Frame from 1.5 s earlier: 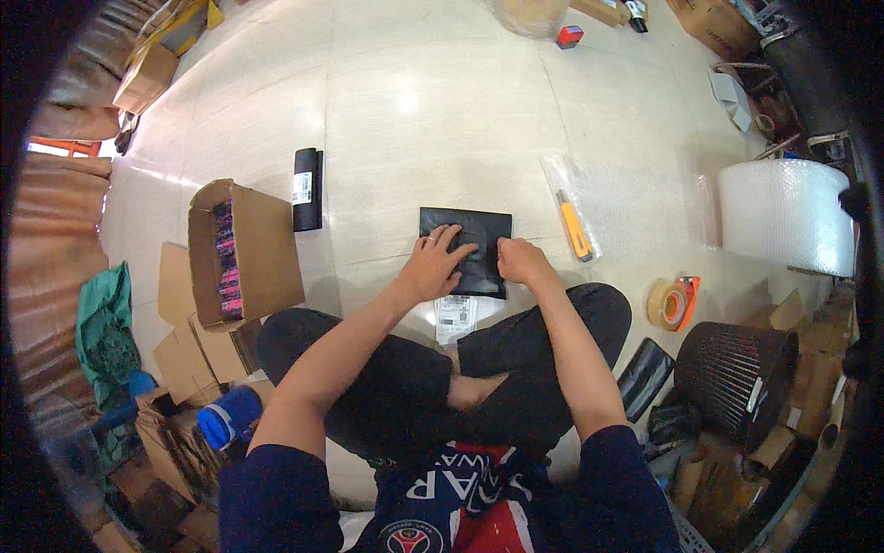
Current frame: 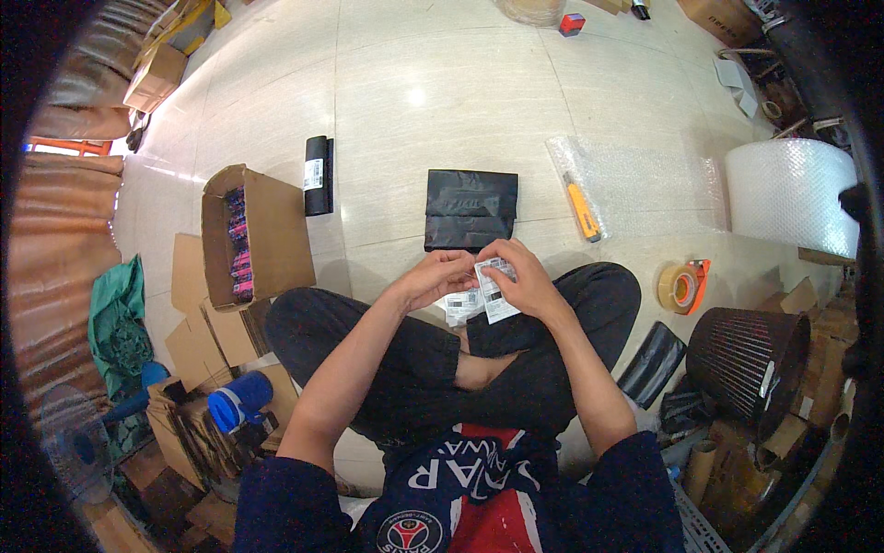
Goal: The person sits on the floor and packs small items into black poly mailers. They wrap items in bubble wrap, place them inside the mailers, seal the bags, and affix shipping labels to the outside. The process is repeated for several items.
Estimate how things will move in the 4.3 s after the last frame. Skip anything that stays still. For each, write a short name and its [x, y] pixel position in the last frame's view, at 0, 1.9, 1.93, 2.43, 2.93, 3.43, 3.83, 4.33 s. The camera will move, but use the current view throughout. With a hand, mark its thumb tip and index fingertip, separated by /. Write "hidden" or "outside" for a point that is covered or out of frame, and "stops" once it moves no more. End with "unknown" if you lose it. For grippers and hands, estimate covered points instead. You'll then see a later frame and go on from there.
black poly mailer: [471, 210] [471, 210] [471, 210] [470, 215] [482, 220] [652, 15] outside outside
white shipping label: [497, 289] [482, 226] [481, 226] [477, 217] [480, 225] [643, 9] outside outside
white label backing paper: hidden hidden hidden [479, 263] [477, 261] [468, 244] [526, 268] [778, 409]
left hand: [472, 258]/[478, 265] [482, 229]/[484, 242] [482, 231]/[483, 246] [472, 253]/[465, 254] [467, 251]/[461, 254] [460, 239]/[461, 249] [512, 262]/[508, 269] [510, 375]/[516, 365]
right hand: [488, 271]/[484, 258] [477, 183]/[462, 193] [478, 184]/[463, 195] [500, 193]/[497, 181] [511, 214]/[513, 197] [678, 64]/[681, 60] [553, 250]/[551, 232] [790, 406]/[798, 410]

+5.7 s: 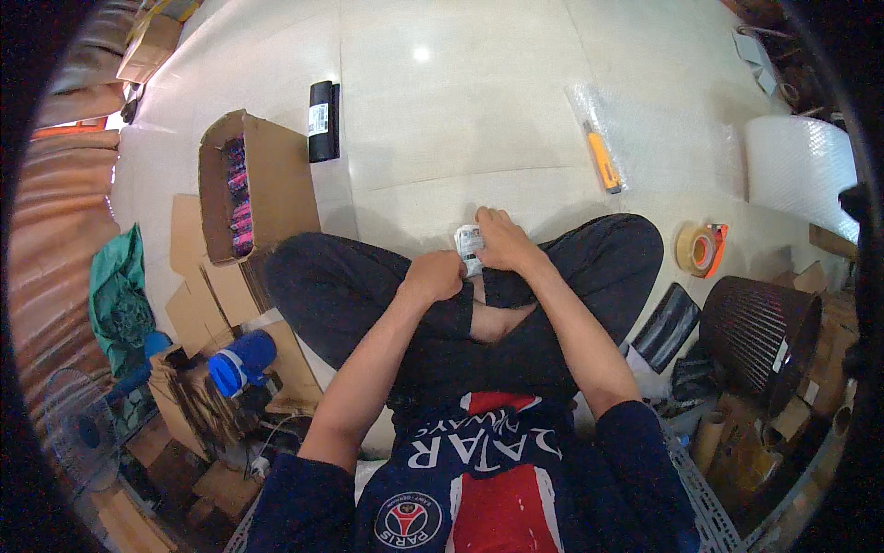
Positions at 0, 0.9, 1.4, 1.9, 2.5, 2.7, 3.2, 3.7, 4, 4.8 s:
stack of shipping labels: [470, 249] [481, 231] [485, 227] [503, 218] [513, 226] [505, 228] [511, 228] [511, 229] [510, 228] [512, 238]
left hand: [453, 280]/[459, 276] [454, 229]/[448, 214] [465, 176]/[506, 182] [489, 233]/[503, 160] [498, 249]/[512, 164] [493, 242]/[514, 166] [506, 238]/[517, 166] [508, 236]/[519, 169] [511, 235]/[519, 168] [526, 247]/[518, 191]
right hand: [482, 250]/[482, 222] [485, 231]/[474, 209] [493, 264]/[489, 159] [503, 255]/[523, 145] [527, 232]/[541, 196] [565, 212]/[581, 190] [562, 231]/[570, 189] [599, 219]/[607, 197] [623, 216]/[638, 170] [534, 234]/[545, 185]

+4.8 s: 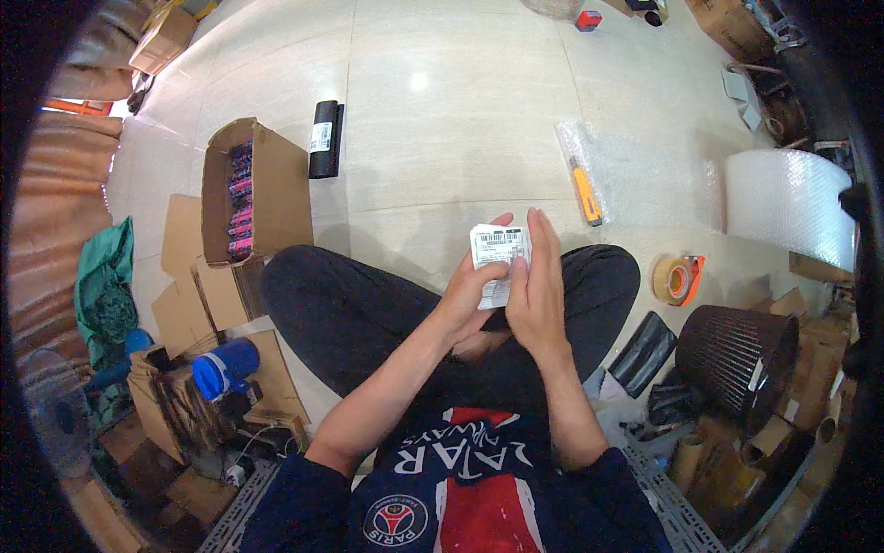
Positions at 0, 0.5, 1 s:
stack of shipping labels: [499, 261] [480, 246] [485, 267]
left hand: [511, 271]/[506, 220] [368, 199]/[360, 164] [263, 198]/[257, 165]
right hand: [519, 259]/[531, 214] [495, 236]/[490, 225] [511, 246]/[506, 233]

